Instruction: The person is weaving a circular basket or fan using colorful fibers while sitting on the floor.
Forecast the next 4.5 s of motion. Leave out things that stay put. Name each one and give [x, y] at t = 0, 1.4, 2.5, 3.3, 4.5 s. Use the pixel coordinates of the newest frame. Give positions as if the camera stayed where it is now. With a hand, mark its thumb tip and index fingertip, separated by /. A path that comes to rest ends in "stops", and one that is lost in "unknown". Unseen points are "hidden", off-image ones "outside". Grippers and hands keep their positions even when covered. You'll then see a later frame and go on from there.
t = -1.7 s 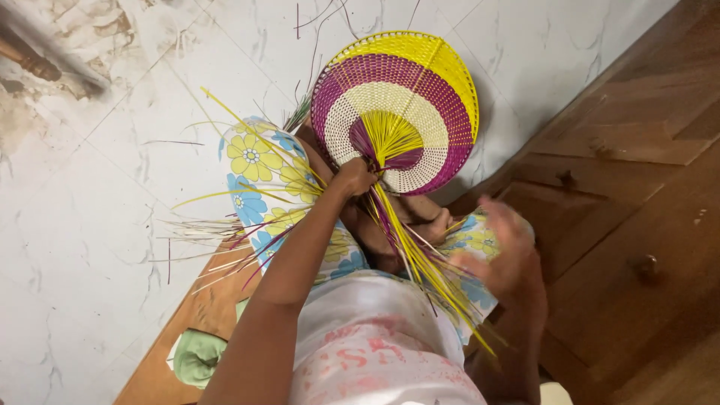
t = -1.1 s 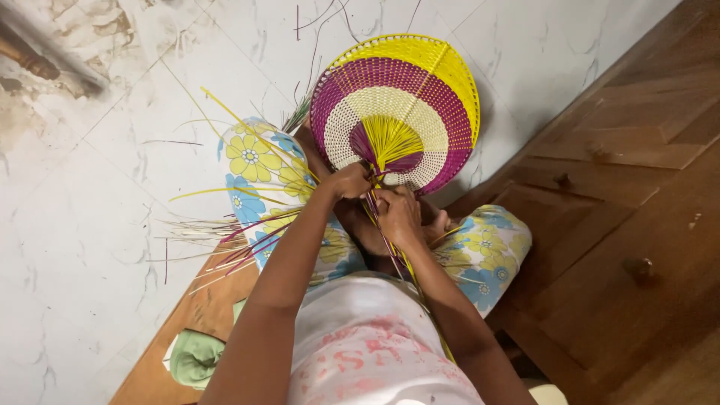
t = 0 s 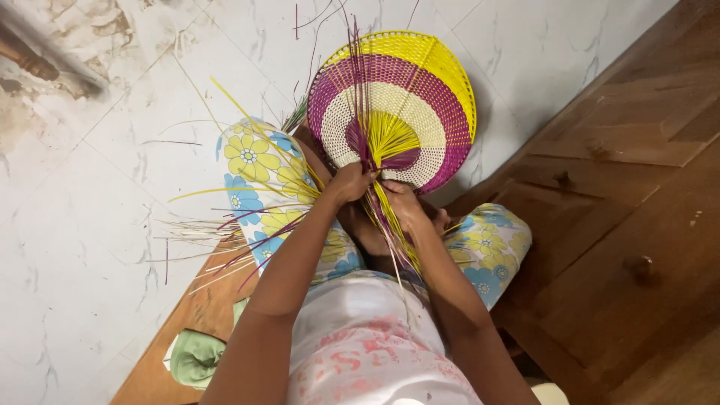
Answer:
left hand: [376, 176]/[367, 179] [369, 189]/[369, 191] [371, 183]/[360, 181] [358, 168]/[354, 168] [353, 191]/[349, 188]
right hand: [377, 184]/[378, 184] [369, 178]/[374, 171] [375, 192]/[376, 201] [363, 175]/[361, 178] [361, 189]/[363, 187]

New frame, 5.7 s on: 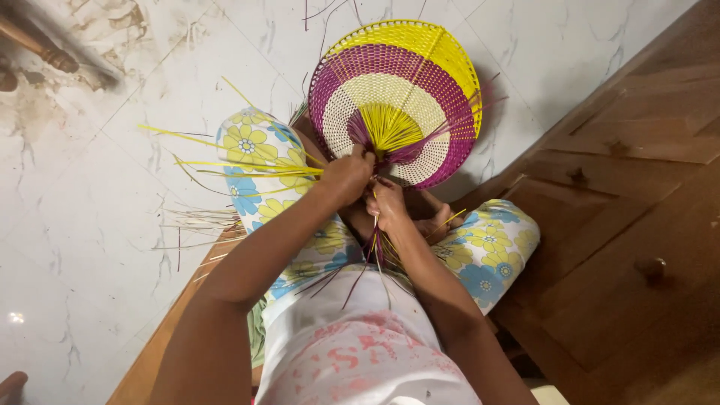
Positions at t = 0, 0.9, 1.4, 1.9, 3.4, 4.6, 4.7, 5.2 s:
left hand: [363, 185]/[369, 160] [359, 200]/[351, 208] [364, 180]/[362, 186] [115, 101]/[202, 19] [373, 191]/[372, 190] [377, 185]/[374, 195] [377, 182]/[375, 193] [377, 178]/[368, 179]
right hand: [370, 179]/[370, 183] [359, 177]/[364, 183] [363, 184]/[367, 185] [368, 177]/[362, 180] [392, 205]/[381, 198] [418, 154]/[402, 160] [395, 173]/[388, 169] [379, 180]/[375, 185]

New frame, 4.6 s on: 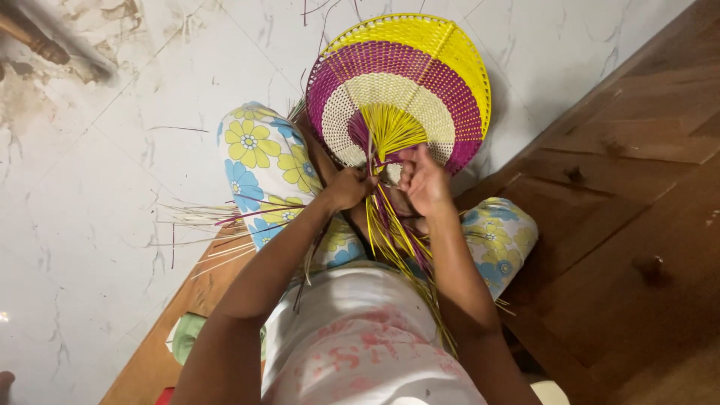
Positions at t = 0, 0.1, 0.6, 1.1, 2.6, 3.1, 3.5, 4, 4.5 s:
left hand: [376, 182]/[372, 192] [376, 180]/[373, 191] [375, 176]/[366, 176] [372, 180]/[363, 181] [368, 187]/[372, 179] [369, 186]/[371, 183] [374, 180]/[375, 182] [376, 183]/[370, 185] [382, 173]/[359, 176]
right hand: [417, 152]/[400, 158] [393, 170]/[386, 167] [377, 177]/[373, 182] [385, 185]/[385, 192] [373, 185]/[370, 180] [373, 206]/[375, 207] [384, 187]/[381, 182] [377, 181]/[386, 191] [386, 170]/[377, 185]

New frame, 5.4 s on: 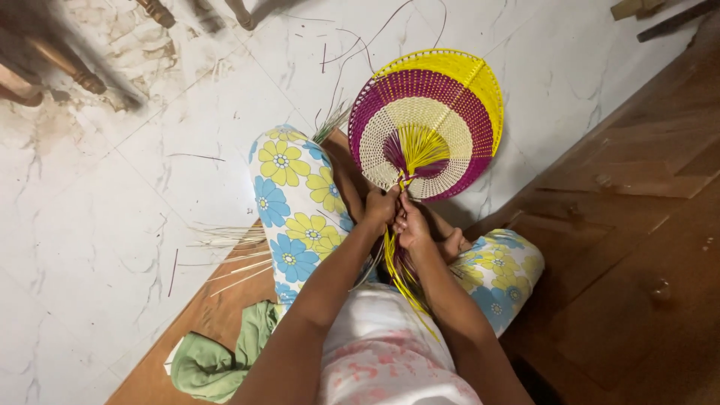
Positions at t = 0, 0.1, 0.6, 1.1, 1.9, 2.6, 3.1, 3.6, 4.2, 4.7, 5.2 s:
yellow, purple and cream woven fan: [425, 128] [424, 125] [427, 132] [431, 139] [428, 140] [435, 135] [577, 31] outside [700, 34] outside outside
left hand: [396, 187]/[392, 193] [399, 190]/[391, 193] [389, 189]/[390, 196] [385, 193]/[387, 195] [386, 194]/[385, 196] [387, 189]/[384, 192] [460, 133]/[463, 148] [473, 125]/[496, 112] [599, 129]/[551, 85] [483, 60]/[501, 67] outside
right hand: [401, 190]/[396, 206] [401, 191]/[397, 207] [392, 194]/[388, 207] [391, 193]/[386, 204] [387, 206]/[386, 207] [390, 206]/[393, 202] [477, 135]/[467, 156] [667, 150]/[644, 148] [572, 103]/[553, 118] [509, 74]/[497, 95] [458, 143]/[452, 153]

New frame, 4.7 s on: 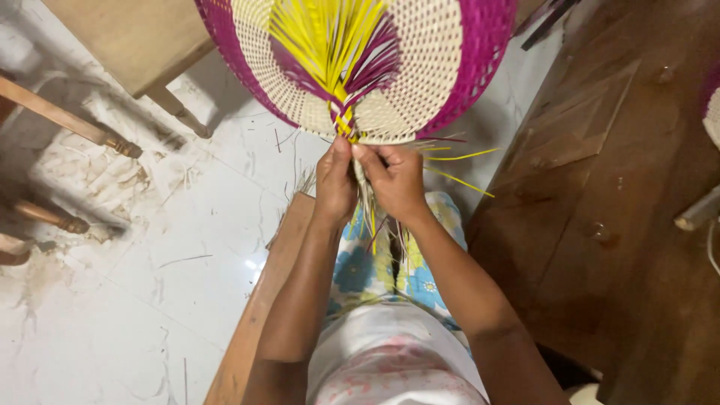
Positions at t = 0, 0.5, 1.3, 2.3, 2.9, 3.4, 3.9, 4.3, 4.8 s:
yellow, purple and cream woven fan: [347, 39] [220, 28] [396, 302] [393, 288] [400, 274] [397, 271] [389, 261] [378, 257] [372, 258]
left hand: [337, 143]/[361, 138] [226, 100]/[268, 121] [383, 280]/[377, 266] [339, 156]/[324, 153] [408, 229]/[406, 217] [416, 221]/[410, 213] [387, 204]/[380, 203] [376, 198]/[374, 191] [378, 199]/[375, 191]
right hand: [355, 149]/[355, 166] [364, 203]/[367, 211] [407, 316]/[383, 274] [365, 253]/[343, 237] [391, 207]/[374, 174] [387, 170]/[384, 152] [671, 93]/[647, 46] [397, 178]/[394, 175] [373, 192]/[379, 185]

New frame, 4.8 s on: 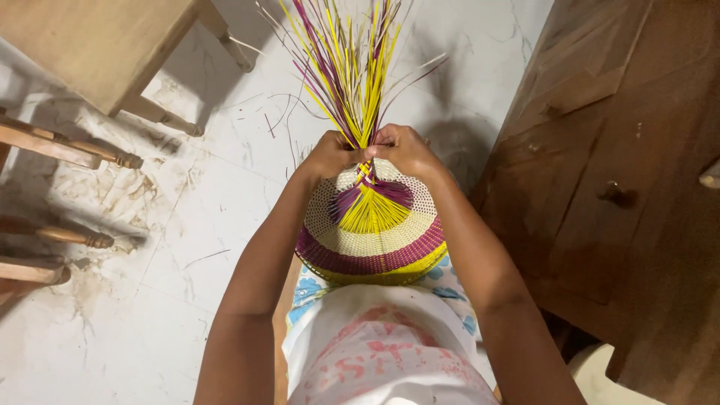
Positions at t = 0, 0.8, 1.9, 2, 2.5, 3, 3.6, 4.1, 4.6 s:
yellow, purple and cream woven fan: [371, 218] [381, 217] [383, 221] [383, 221] [381, 220] [383, 220] [393, 228] [413, 228] [359, 204]
left hand: [374, 155]/[370, 149] [378, 160]/[376, 155] [370, 166]/[370, 156] [371, 166]/[372, 156] [372, 163]/[372, 154] [372, 165]/[372, 156] [395, 180]/[396, 174] [427, 207]/[409, 205] [351, 151]/[343, 148]
right hand: [370, 152]/[375, 145] [439, 87]/[444, 85] [415, 125]/[412, 130] [415, 108]/[409, 125] [416, 112]/[412, 113] [445, 92]/[451, 89] [451, 110]/[454, 111] [455, 75]/[447, 80] [454, 123]/[461, 117]

